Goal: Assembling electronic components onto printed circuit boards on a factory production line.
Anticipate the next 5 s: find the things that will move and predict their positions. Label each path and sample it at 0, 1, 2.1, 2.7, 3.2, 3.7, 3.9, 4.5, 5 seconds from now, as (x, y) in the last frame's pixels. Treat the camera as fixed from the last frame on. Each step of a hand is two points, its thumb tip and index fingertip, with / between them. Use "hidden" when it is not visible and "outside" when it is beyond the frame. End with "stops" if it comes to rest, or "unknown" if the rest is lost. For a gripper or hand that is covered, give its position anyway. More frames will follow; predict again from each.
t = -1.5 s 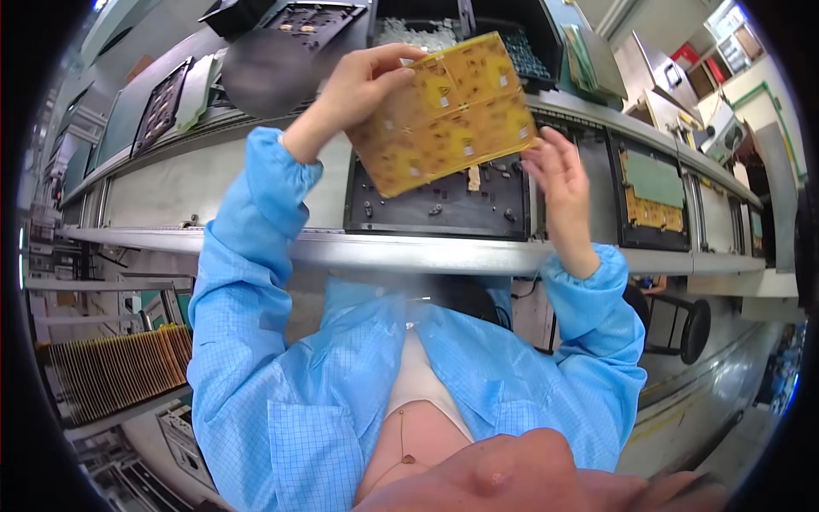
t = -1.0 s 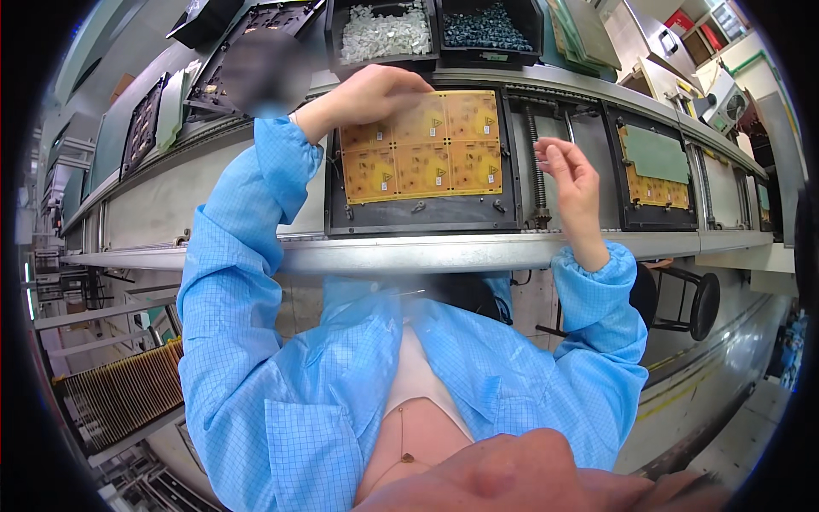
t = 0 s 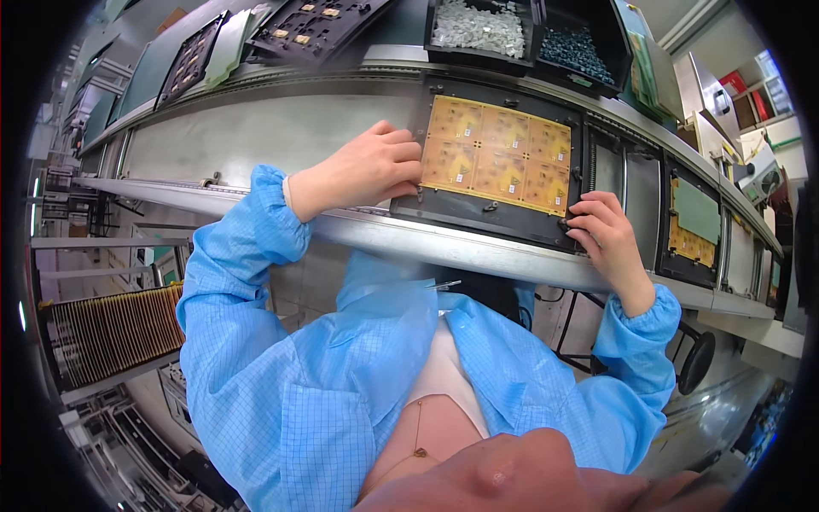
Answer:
yellow circuit board panel: (495, 155) (505, 155) (505, 155) (505, 155) (505, 155) (505, 155) (474, 151) (466, 144) (466, 144)
black board carrier tray: (490, 164) (503, 164) (503, 164) (503, 164) (503, 164) (503, 164) (471, 160) (462, 151) (462, 151)
small white connector: hidden hidden hidden hidden hidden hidden hidden (508, 1) (470, 66)
left hand: (415, 194)/(411, 180) (422, 184)/(413, 182) (491, 207)/(491, 192) (452, 160)/(441, 144) (444, 100)/(456, 94) (478, 89)/(480, 84) (490, 28)/(488, 26) (487, 30)/(488, 27) (457, 84)/(463, 80)
right hand: (575, 234)/(576, 222) (576, 215)/(567, 204) (578, 133)/(588, 133) (536, 112)/(542, 113) (556, 123)/(561, 121) (597, 157)/(601, 155) (568, 150)/(576, 145) (573, 25)/(576, 25) (566, 46)/(566, 45)

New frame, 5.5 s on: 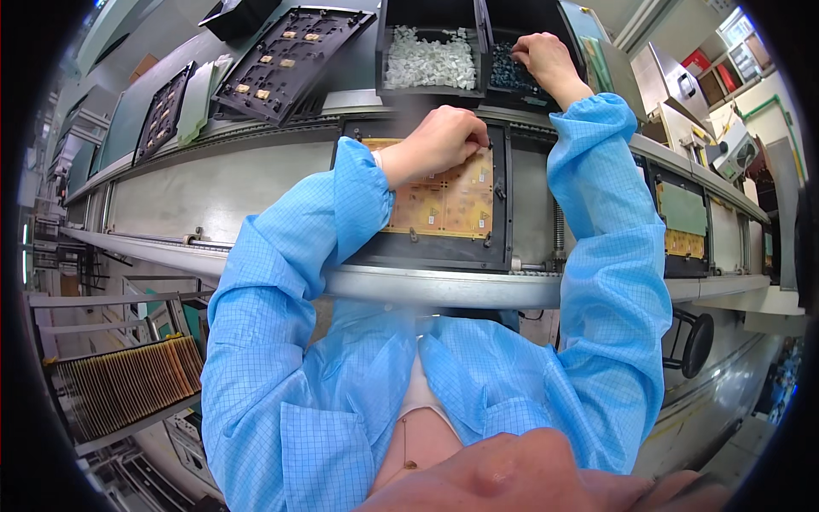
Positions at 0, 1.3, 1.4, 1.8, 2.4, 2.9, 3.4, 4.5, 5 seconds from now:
small white connector: hidden hidden hidden (449, 75) (450, 164) (457, 174) (455, 170) (451, 164) (448, 156)
small dark blue capacitor: hidden (529, 154) (525, 157) (521, 168) (516, 171) (518, 156) stops
left hand: (477, 143)/(483, 142) (452, 75)/(447, 73) (451, 81)/(445, 76) (447, 72)/(449, 63) (443, 164)/(450, 158) (451, 174)/(456, 170) (450, 170)/(455, 166) (446, 163)/(450, 158) (439, 156)/(447, 152)
right hand: (514, 53)/(516, 50) (535, 150)/(525, 166) (534, 149)/(521, 166) (535, 166)/(518, 160) (532, 172)/(520, 161) (535, 158)/(532, 147) (539, 168)/(535, 160) (562, 157)/(565, 157) (559, 92)/(565, 89)

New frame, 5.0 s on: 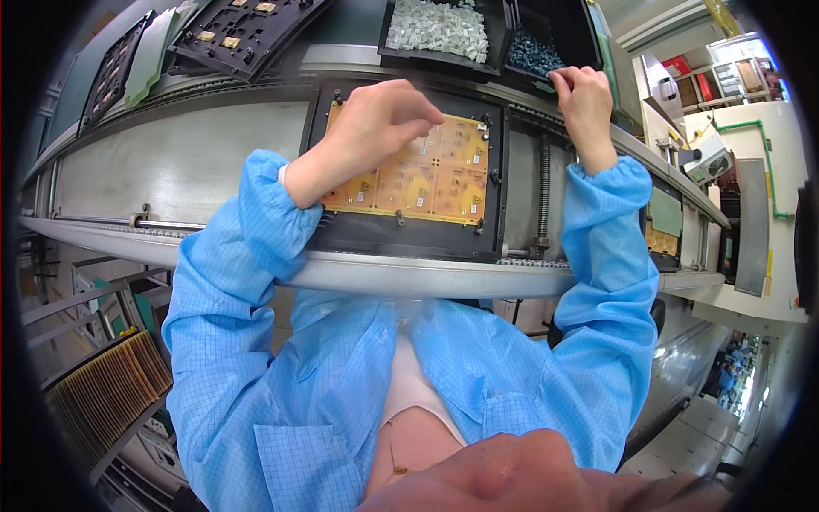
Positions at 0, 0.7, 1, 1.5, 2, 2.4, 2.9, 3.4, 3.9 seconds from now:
small white connector: (440, 123) (472, 146) (467, 137) (504, 174) stops
small white connector: hidden hidden hidden hidden hidden hidden hidden (433, 60) (471, 113)
small dark blue capacitor: hidden (541, 53) (543, 71) (537, 176) (502, 189) (502, 182) (501, 183) (513, 198) (513, 198)
left hand: (422, 123)/(432, 119) (461, 146)/(472, 141) (456, 133)/(467, 131) (423, 30)/(419, 26) (424, 22)/(423, 21) (456, 21)/(450, 18) (442, 22)/(444, 13) (423, 54)/(427, 53) (455, 109)/(464, 107)
right hand: (554, 72)/(559, 71) (538, 49)/(542, 47) (538, 69)/(539, 62) (533, 162)/(521, 154) (506, 183)/(499, 175) (514, 184)/(510, 176) (519, 183)/(518, 176) (546, 111)/(543, 100) (544, 57)/(543, 52)

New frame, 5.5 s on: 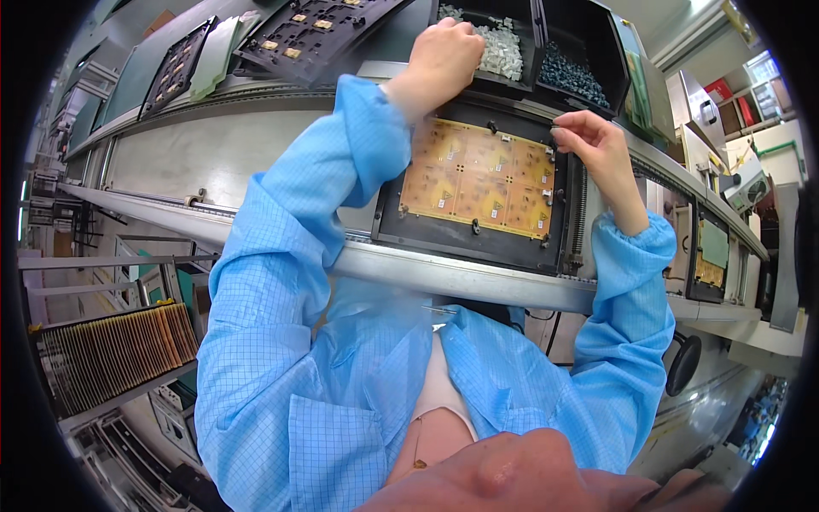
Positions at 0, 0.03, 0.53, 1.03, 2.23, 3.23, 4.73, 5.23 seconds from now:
small white connector: hidden hidden hidden (481, 92) (492, 98) (517, 171) (554, 190) (554, 190)
small dark blue capacitor: (554, 128) (551, 130) (517, 154) (495, 173) (520, 158) stops
small dark blue capacitor: hidden hidden hidden hidden hidden hidden (497, 163) (496, 199)
left hand: (482, 64)/(476, 63) (473, 54)/(468, 53) (478, 53)/(473, 57) (472, 92)/(477, 85) (482, 101)/(486, 93) (514, 169)/(519, 167) (453, 53)/(451, 52) (475, 60)/(471, 60)
right hand: (559, 127)/(557, 121) (558, 132)/(555, 126) (537, 160)/(532, 155) (527, 174)/(528, 171) (573, 119)/(578, 121) (579, 71)/(572, 64) (506, 166)/(497, 157) (505, 199)/(498, 193)

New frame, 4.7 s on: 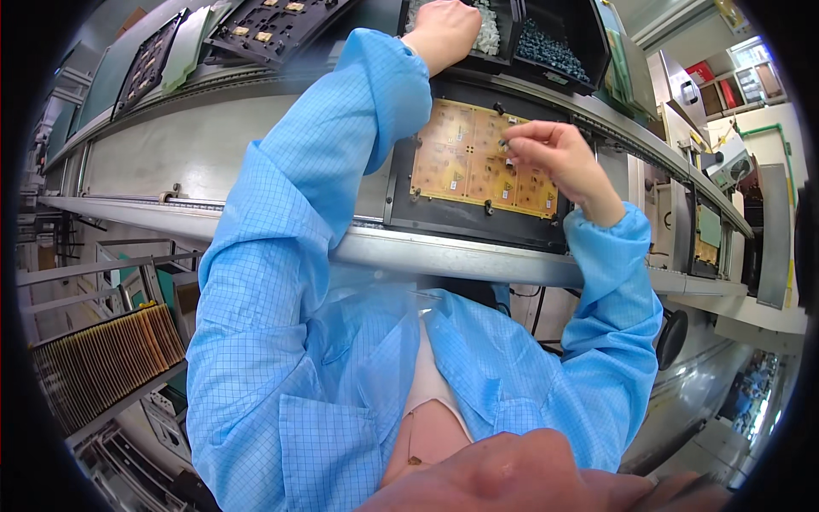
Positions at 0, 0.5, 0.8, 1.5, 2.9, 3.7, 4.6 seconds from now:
small white connector: hidden hidden hidden hidden (513, 139) (516, 141) (531, 109)
small dark blue capacitor: (504, 141) (505, 180) (510, 146) (538, 150) (554, 169) (555, 169) (572, 174)
left hand: (456, 31)/(453, 30) (478, 39)/(473, 38) (487, 33)/(479, 31) (526, 158)/(526, 148) (509, 140)/(515, 138) (508, 139)/(511, 135) (511, 115)/(518, 112)
right hand: (514, 144)/(503, 135) (511, 177)/(504, 171) (513, 167)/(505, 159) (541, 162)/(533, 151) (568, 177)/(570, 164) (564, 169)/(569, 160) (575, 55)/(573, 50)

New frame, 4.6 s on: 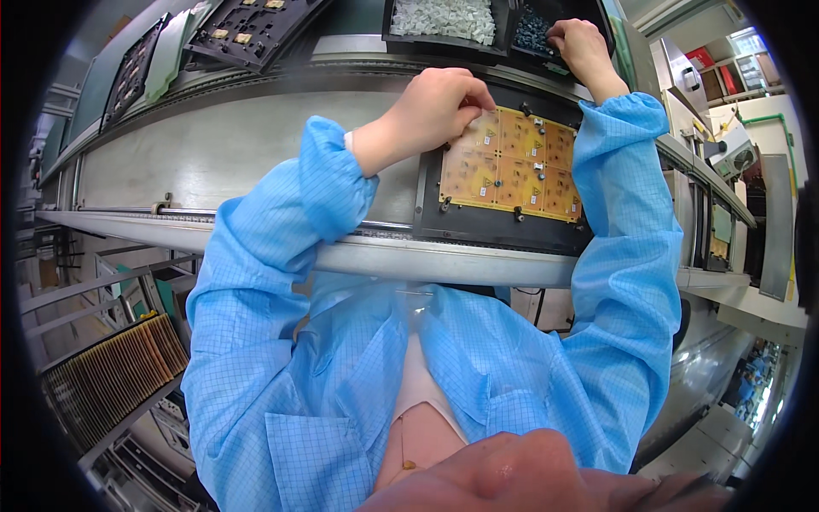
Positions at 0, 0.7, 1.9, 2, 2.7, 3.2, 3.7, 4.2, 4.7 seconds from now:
small white connector: (488, 110) (494, 102) (515, 118) stops
small white connector: hidden hidden hidden hidden (483, 49) (479, 51) (477, 54) (490, 106) (497, 125)
left hand: (478, 112)/(486, 107) (486, 97)/(492, 93) (461, 15)/(457, 15) (468, 18)/(460, 19) (480, 51)/(473, 48) (475, 54)/(473, 49) (477, 58)/(474, 53) (488, 103)/(496, 104) (492, 123)/(495, 122)
right hand: (551, 36)/(549, 31) (548, 23)/(544, 20) (543, 116)/(533, 108) (537, 119)/(531, 114) (532, 121)/(537, 119) (532, 121)/(538, 121) (529, 117)/(540, 117) (562, 41)/(562, 29) (549, 26)/(547, 21)

